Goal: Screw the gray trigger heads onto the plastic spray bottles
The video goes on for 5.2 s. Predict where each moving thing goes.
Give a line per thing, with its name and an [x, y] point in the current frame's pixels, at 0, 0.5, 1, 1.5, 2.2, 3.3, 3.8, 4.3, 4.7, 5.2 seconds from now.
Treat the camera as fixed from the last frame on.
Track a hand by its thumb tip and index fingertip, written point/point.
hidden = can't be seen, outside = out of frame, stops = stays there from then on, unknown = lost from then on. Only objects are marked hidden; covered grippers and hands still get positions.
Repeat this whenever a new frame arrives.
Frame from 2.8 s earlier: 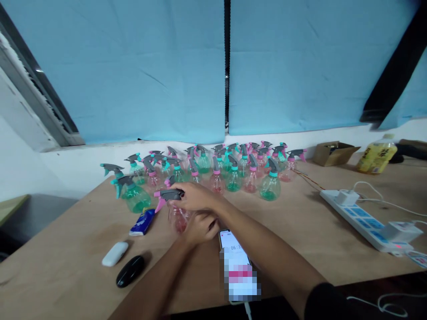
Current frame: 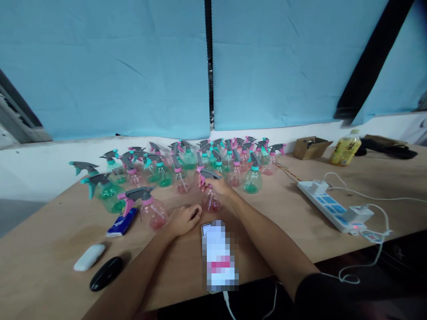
pink spray bottle with gray trigger head: [211, 195] [211, 193] [210, 194] [211, 194] [189, 191] [166, 195] stops
pink spray bottle with gray trigger head: [181, 180] [181, 180] [181, 180] [181, 180] [181, 180] hidden [183, 179] [206, 188] [208, 195] [209, 195]
left hand: [200, 214]/[201, 215] [199, 214]/[200, 214] [199, 214]/[200, 214] [199, 214]/[200, 215] [199, 215]/[204, 213] [200, 216]/[205, 216] [199, 216]/[205, 215] [199, 216]/[204, 214] [199, 217]/[203, 216] [197, 218]/[197, 224]
right hand: [205, 183]/[198, 181] [205, 183]/[202, 183] [206, 184]/[203, 184] [205, 184]/[201, 184] [187, 184]/[186, 177] [177, 177]/[169, 169] [189, 173]/[181, 166] [206, 175]/[209, 165] [203, 182]/[195, 176] [202, 183]/[198, 183]

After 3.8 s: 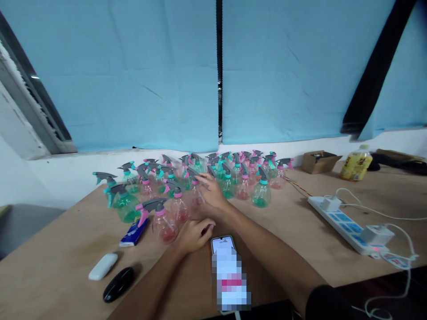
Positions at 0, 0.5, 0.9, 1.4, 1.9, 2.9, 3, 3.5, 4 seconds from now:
pink spray bottle with gray trigger head: [196, 190] [217, 199] [220, 206] [221, 206] [221, 206] [221, 207] [221, 207] [218, 205] [211, 198]
left hand: [211, 228]/[216, 227] [210, 228]/[215, 226] [210, 229]/[214, 229] [208, 230]/[207, 236] [208, 230]/[208, 235] [209, 230]/[209, 235] [209, 229]/[209, 235] [209, 228]/[211, 233] [210, 224]/[214, 227]
right hand: [201, 185]/[194, 177] [217, 187]/[220, 177] [214, 194]/[207, 187] [213, 195]/[210, 194] [215, 196]/[208, 193] [217, 198]/[212, 198] [217, 198]/[211, 197] [212, 196]/[209, 187] [206, 198]/[205, 186]

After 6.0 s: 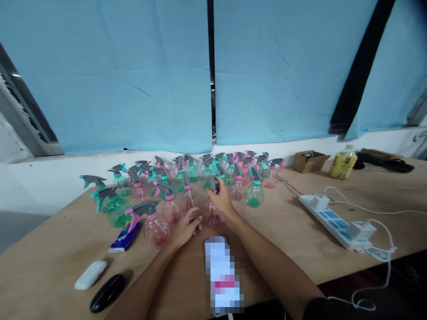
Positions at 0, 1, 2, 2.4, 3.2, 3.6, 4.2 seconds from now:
pink spray bottle with gray trigger head: [214, 203] [213, 216] [213, 215] [213, 215] [211, 204] [207, 200] [204, 192]
left hand: [201, 217]/[200, 210] [202, 218]/[202, 224] stops
right hand: [210, 191]/[212, 180] [209, 203]/[202, 203] [209, 203]/[203, 201] [210, 202]/[203, 200] [210, 192]/[212, 181] [212, 199]/[215, 187] [209, 204]/[208, 191]

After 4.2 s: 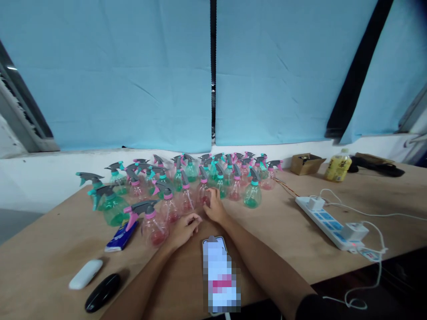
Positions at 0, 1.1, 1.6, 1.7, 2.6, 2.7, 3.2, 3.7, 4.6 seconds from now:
green spray bottle with gray trigger head: [220, 183] [220, 183] [220, 189] [220, 191] [215, 208] stops
right hand: [207, 203]/[206, 190] [219, 192]/[217, 182] [216, 188]/[226, 177] [215, 188]/[226, 175] [207, 199]/[205, 200] [208, 199]/[207, 201] [208, 199]/[202, 198] stops

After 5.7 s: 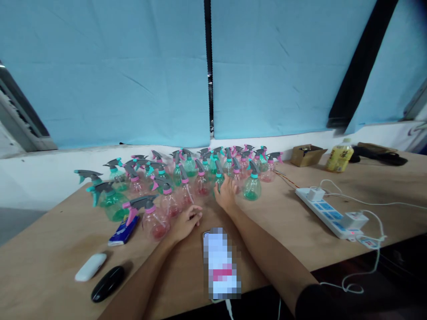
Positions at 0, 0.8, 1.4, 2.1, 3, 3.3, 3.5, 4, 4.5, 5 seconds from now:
pink spray bottle with gray trigger head: [236, 179] [236, 179] [236, 179] [235, 178] [233, 180] [232, 183] [226, 188] [219, 202] stops
right hand: [218, 185]/[224, 174] [218, 189]/[221, 175] [229, 182]/[232, 171] [227, 183]/[230, 174] [227, 178]/[238, 169] [226, 180]/[239, 168] [220, 179]/[225, 171] [213, 194]/[208, 194] stops

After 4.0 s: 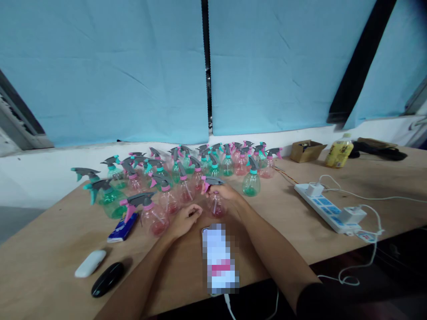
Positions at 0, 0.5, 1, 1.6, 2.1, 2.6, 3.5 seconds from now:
pink spray bottle with gray trigger head: [216, 198] [215, 198] [215, 198] [213, 198] [214, 198] [217, 191] [231, 176]
right hand: [211, 191]/[206, 191] [209, 190]/[207, 192] [209, 191]/[207, 193] [208, 191]/[204, 192] [208, 191]/[205, 193] [212, 181]/[211, 181] [228, 178]/[234, 170]

